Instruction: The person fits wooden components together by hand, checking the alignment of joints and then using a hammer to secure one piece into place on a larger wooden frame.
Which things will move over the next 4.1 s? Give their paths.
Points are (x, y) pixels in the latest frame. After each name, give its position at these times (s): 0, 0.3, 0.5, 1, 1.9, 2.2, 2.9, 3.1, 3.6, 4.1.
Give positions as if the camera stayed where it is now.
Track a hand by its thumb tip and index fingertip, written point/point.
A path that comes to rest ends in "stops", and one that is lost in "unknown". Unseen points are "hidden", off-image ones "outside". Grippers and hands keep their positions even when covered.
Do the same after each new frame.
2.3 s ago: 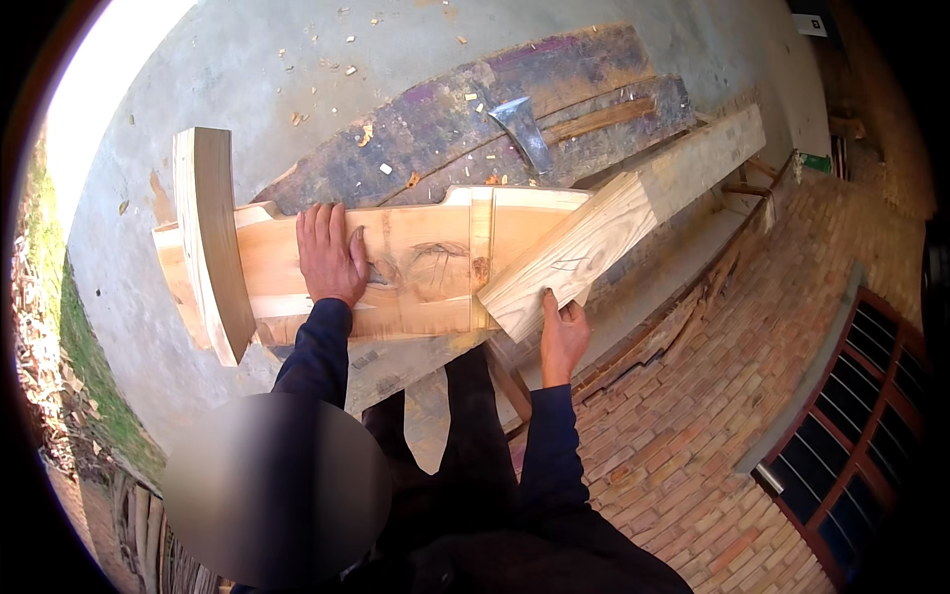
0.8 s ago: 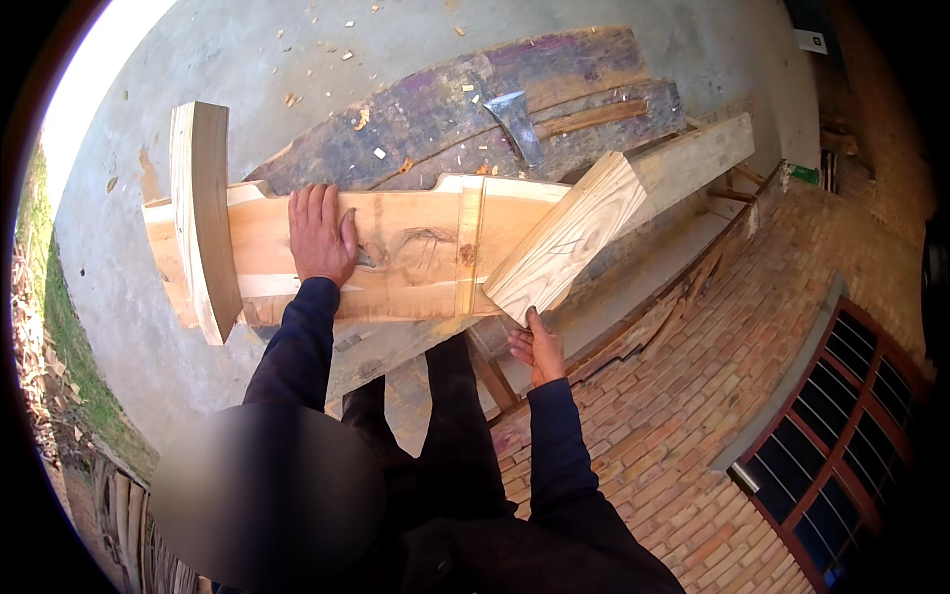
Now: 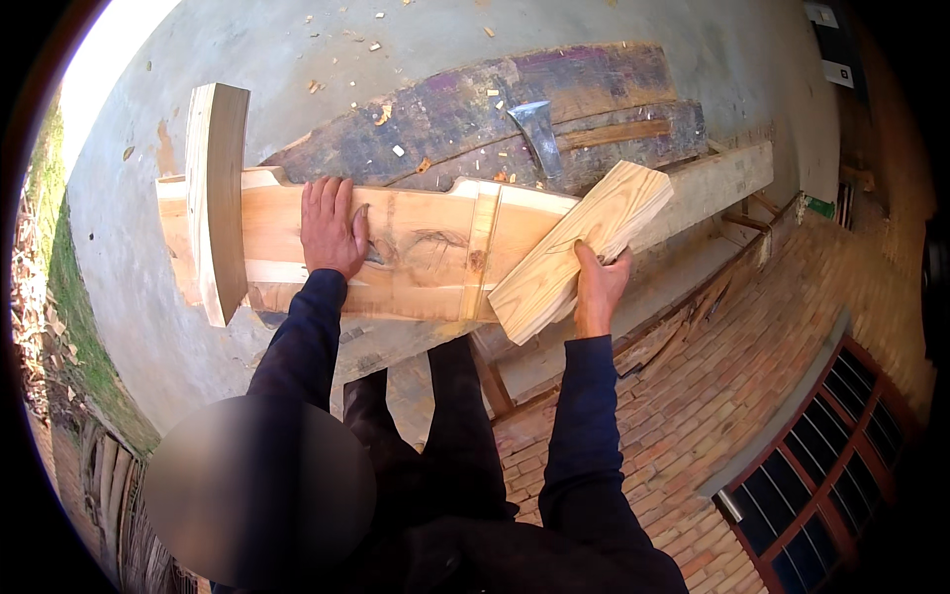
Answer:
short knotted wooden block: (582, 252) (577, 230) (566, 155) (537, 93) (529, 135) (513, 193) (526, 196) (524, 196) (503, 192) (436, 182)
right hand: (582, 245)/(607, 239) (555, 260)/(581, 254) (543, 197)/(568, 189) (514, 126)/(540, 128) (508, 174)/(537, 166) (490, 257)/(518, 249) (510, 139)/(541, 140) (509, 148)/(539, 149) (505, 299)/(497, 276) (488, 330)/(489, 318)

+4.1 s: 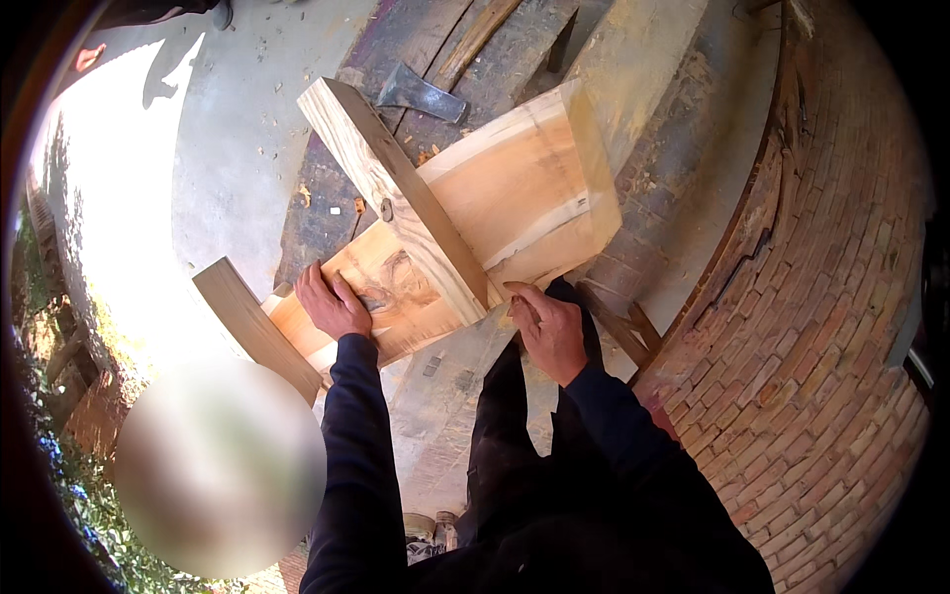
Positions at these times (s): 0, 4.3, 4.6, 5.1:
wooden-handled hatchet: (453, 67) hidden outside (671, 107)
left hand: (338, 273)/(317, 260) (438, 283)/(444, 248) (450, 290)/(453, 264) (464, 281)/(467, 266)

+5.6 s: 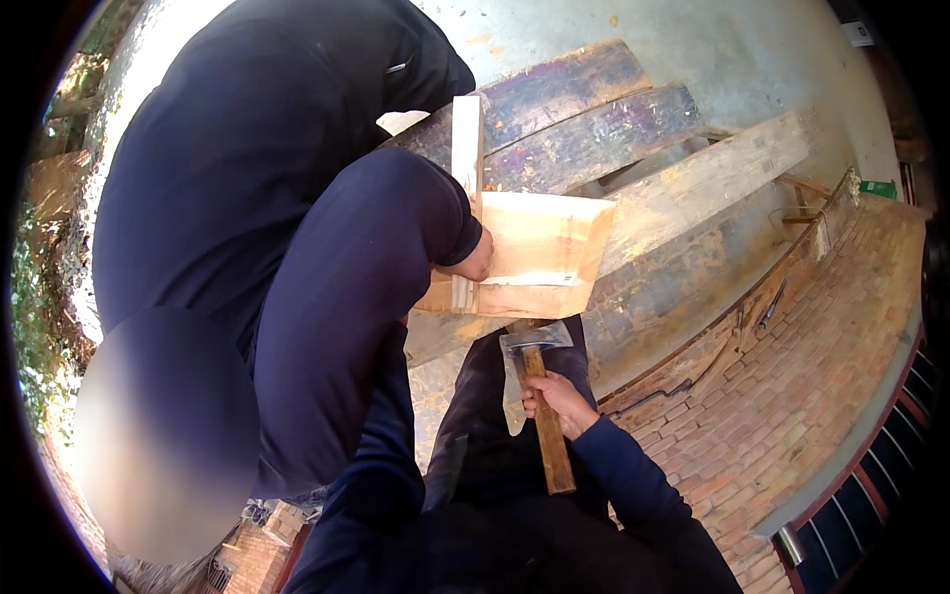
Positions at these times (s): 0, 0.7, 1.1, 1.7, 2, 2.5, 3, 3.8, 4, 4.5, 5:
long grooved wooden slab: (497, 255) (497, 255) (497, 255) (497, 255) (497, 255) (428, 256) (439, 267) (424, 259) (422, 263) (404, 247) (404, 247)
short knotted wooden block: (468, 186) (462, 184) (464, 215) (463, 195) (497, 130) stops
wooden-handled hatchet: (539, 379) (500, 383) (491, 382) (487, 360) (538, 327) (632, 184) (660, 226) (639, 162) (647, 165) (677, 225) (593, 316)
left hand: (459, 271)/(458, 255) (473, 290)/(449, 288) (475, 290)/(460, 283) (476, 279)/(461, 260) (480, 269)/(460, 253) (463, 309)/(433, 285) (476, 311)/(444, 284) (473, 315)/(440, 289) (476, 312)/(444, 289) (450, 355)/(425, 335) (457, 393)/(447, 388)
right hand: (527, 377)/(531, 379) (483, 368)/(484, 377) (474, 368)/(474, 375) (469, 349)/(471, 352) (522, 333)/(526, 336) (618, 197)/(619, 201) (659, 264)/(664, 256) (646, 204)/(656, 199) (657, 209)/(666, 203) (672, 274)/(682, 271) (624, 350)/(634, 336)

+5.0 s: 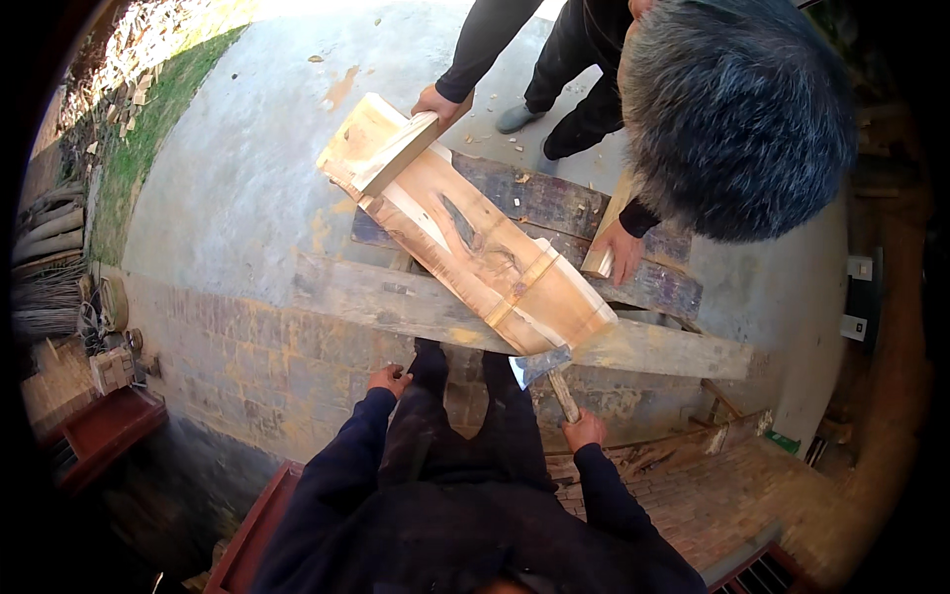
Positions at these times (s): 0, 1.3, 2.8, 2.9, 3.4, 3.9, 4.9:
long grooved wooden slab: (475, 242) (475, 242) (475, 242) (475, 242) (475, 242) (479, 257) (500, 218)
wooden-handled hatchet: (558, 386) (359, 245) (611, 384) (627, 370) (648, 307) (652, 313) (652, 313)
left hand: (411, 376)/(400, 367) (413, 413)/(400, 400) (485, 338)/(500, 304) (496, 326)/(510, 291) (432, 303)/(422, 299) (438, 255)/(440, 264) (518, 198)/(472, 200)
right hand: (564, 422)/(575, 417) (402, 257)/(404, 249) (586, 415)/(593, 418) (599, 400)/(603, 404) (632, 337)/(639, 340) (585, 353)/(591, 359) (603, 333)/(586, 333)

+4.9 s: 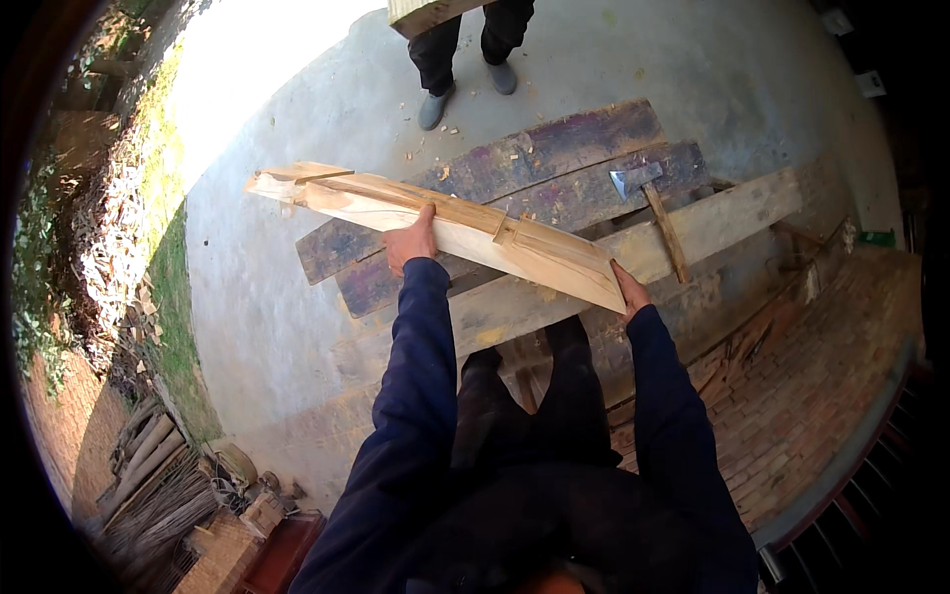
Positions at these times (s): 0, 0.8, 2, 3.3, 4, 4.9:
long grooved wooden slab: (442, 226) (446, 216) (461, 261) stops
wood chisel: hidden hidden hidden (779, 355) (782, 345) (547, 244)
left hand: (434, 204)/(405, 232) (441, 202)/(408, 235) (460, 299)/(452, 315) (544, 370)/(536, 357) (581, 352)/(580, 334) (578, 219)/(566, 216)
right hand: (617, 259)/(604, 266) (625, 258)/(616, 274) (623, 303)/(622, 310) (759, 370)/(760, 375) (770, 347)/(771, 356) (669, 238)/(683, 225)

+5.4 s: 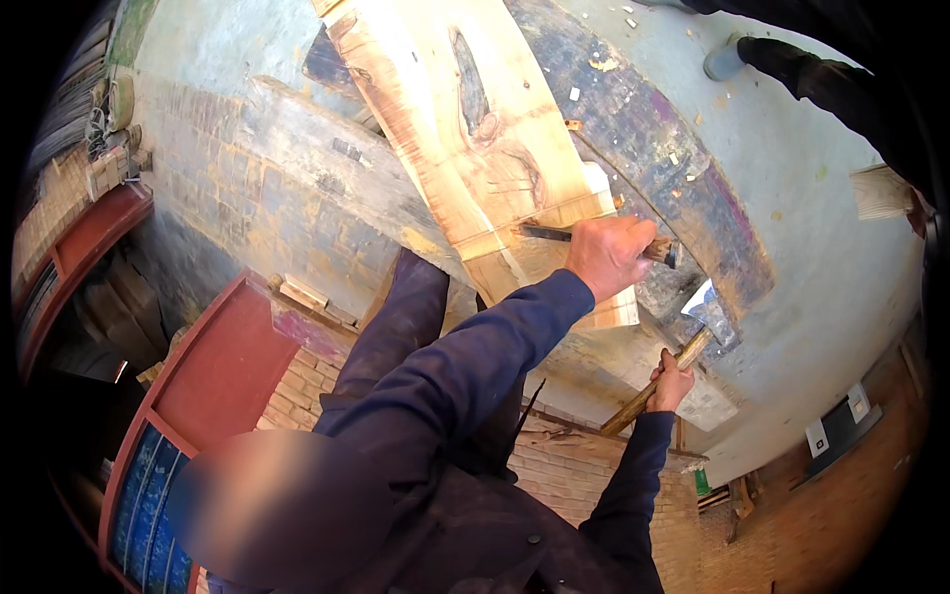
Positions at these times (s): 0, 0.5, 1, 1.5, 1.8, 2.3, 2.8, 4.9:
wooden-handled hatchet: (690, 349) (712, 348) (754, 342) (682, 273) (674, 265) (734, 281) (724, 282) (722, 286)
wood chisel: (597, 241) (600, 234) (594, 245) (588, 240) (577, 233) (592, 237) (597, 232) (602, 238)
left hand: (646, 251)/(637, 244) (650, 233)/(633, 230) (652, 242)/(624, 249) (644, 239)/(630, 238) (630, 234)/(612, 236) (653, 234)/(632, 242) (655, 226)/(638, 231) (655, 243)/(653, 238)
right hand: (668, 348)/(672, 356) (704, 325)/(703, 336) (737, 297)/(732, 296) (687, 274)/(692, 263) (676, 267)/(686, 250) (723, 270)/(724, 263) (712, 261)/(719, 248) (707, 278)/(717, 266)

